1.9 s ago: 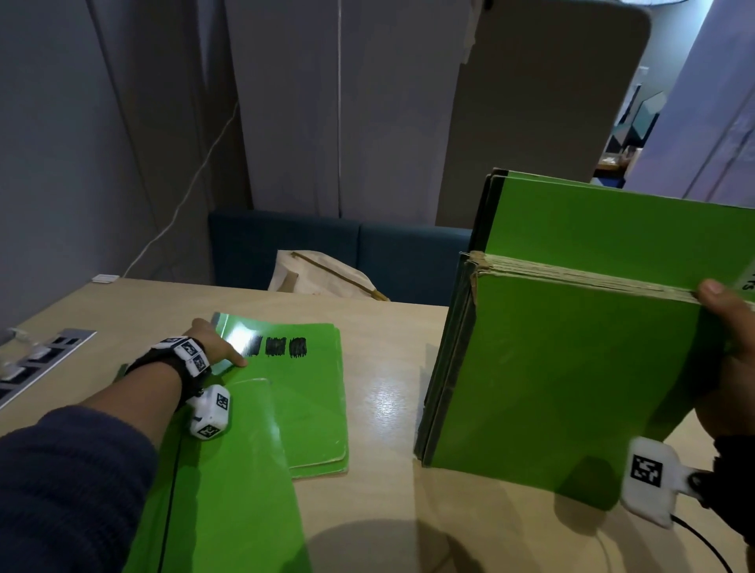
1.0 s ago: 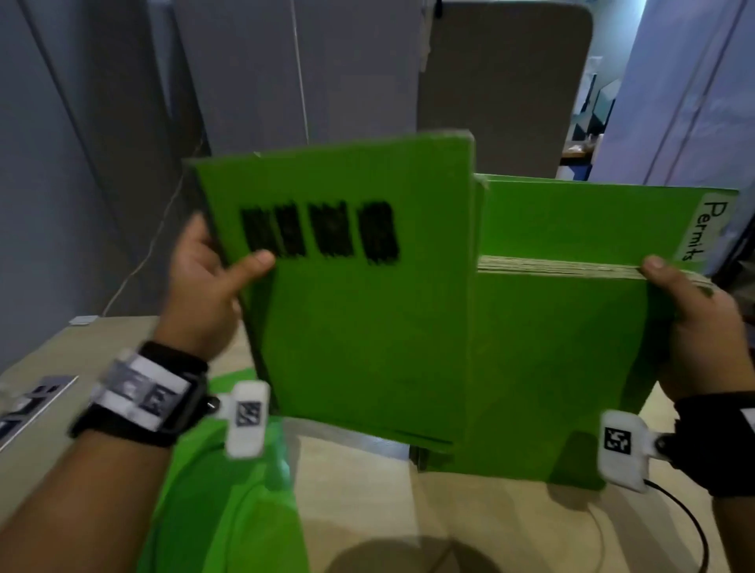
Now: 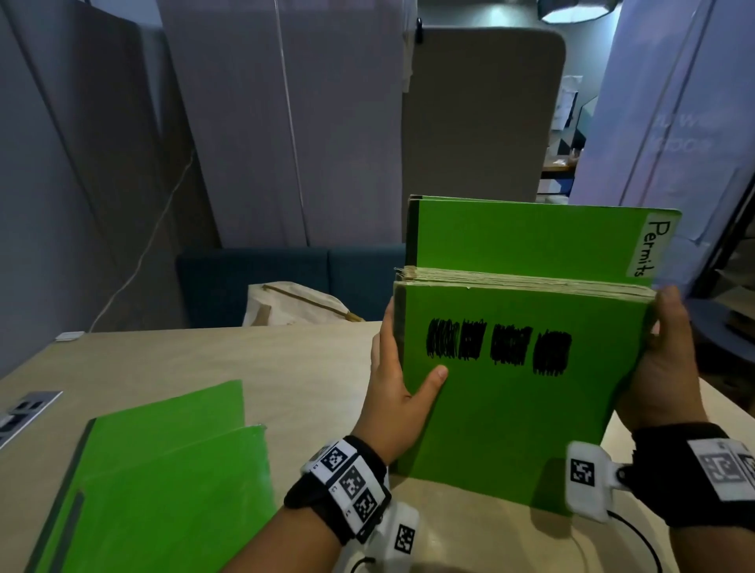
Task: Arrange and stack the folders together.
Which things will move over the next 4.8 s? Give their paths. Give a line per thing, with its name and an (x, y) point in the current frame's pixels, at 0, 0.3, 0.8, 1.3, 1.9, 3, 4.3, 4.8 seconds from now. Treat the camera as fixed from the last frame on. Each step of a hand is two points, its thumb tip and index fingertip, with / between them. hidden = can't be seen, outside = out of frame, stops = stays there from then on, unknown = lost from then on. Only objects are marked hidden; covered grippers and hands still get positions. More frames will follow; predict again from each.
stack of green folders with Permits label: (528, 343) (527, 346) (491, 345) (464, 336) (465, 336) (461, 339) (465, 348) (463, 349)
green folders with black scribbles: (513, 390) (510, 394) (475, 388) (452, 379) (451, 385) (446, 385) hidden hidden
pair of plain green folders: (165, 487) (165, 487) (165, 487) (165, 487) (171, 533) (57, 332) (441, 415) (442, 409)
left hand: (443, 366)/(395, 299) (460, 361)/(399, 288) (437, 333)/(386, 285) (410, 343)/(358, 292) (191, 461)/(139, 428) outside (403, 373)/(349, 313) (405, 358)/(361, 310)
right hand: (658, 286)/(603, 271) (635, 282)/(600, 275) (584, 280)/(552, 287) (543, 272)/(527, 282) (544, 271)/(539, 287) (547, 267)/(542, 282) (597, 277)/(544, 272) (518, 363)/(510, 336)

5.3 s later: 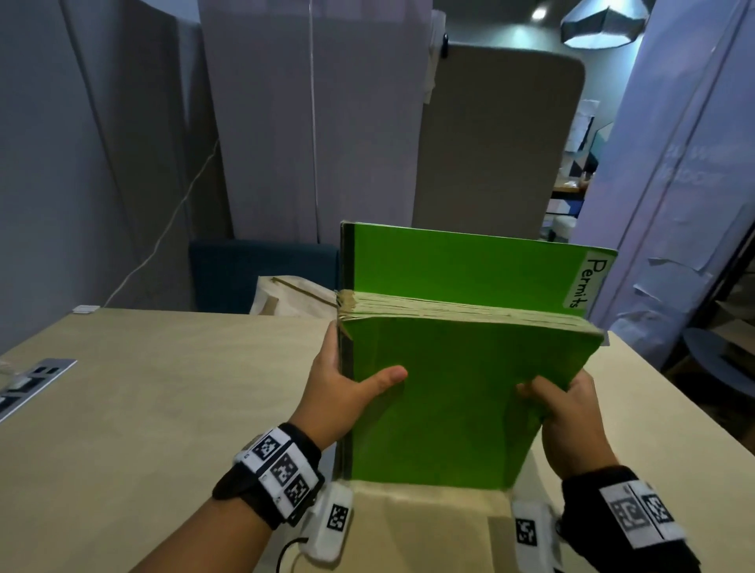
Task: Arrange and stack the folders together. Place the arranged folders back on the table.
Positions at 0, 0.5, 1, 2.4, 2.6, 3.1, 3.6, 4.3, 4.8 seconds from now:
stack of green folders with Permits label: (460, 354) (425, 364) (353, 350) (359, 346) (360, 347) (346, 360) (317, 453) stops
pair of plain green folders: (448, 399) (419, 444) (335, 414) (334, 400) (335, 402) (324, 400) (302, 475) (308, 470) (311, 455)
left hand: (407, 369)/(366, 314) (363, 380)/(333, 324) (293, 366)/(264, 323) (299, 398)/(276, 360) (302, 411)/(279, 369) (293, 438)/(277, 390) (270, 463)/(223, 474) (242, 481)/(228, 449) (231, 481)/(263, 421)
right hand: (521, 382)/(517, 352) (498, 394)/(495, 370) (425, 383)/(421, 353) (423, 408)/(417, 386) (422, 422)/(413, 387) (405, 417)/(409, 399) (379, 475)/(406, 493) (383, 473)/(414, 502) (387, 468)/(415, 495)

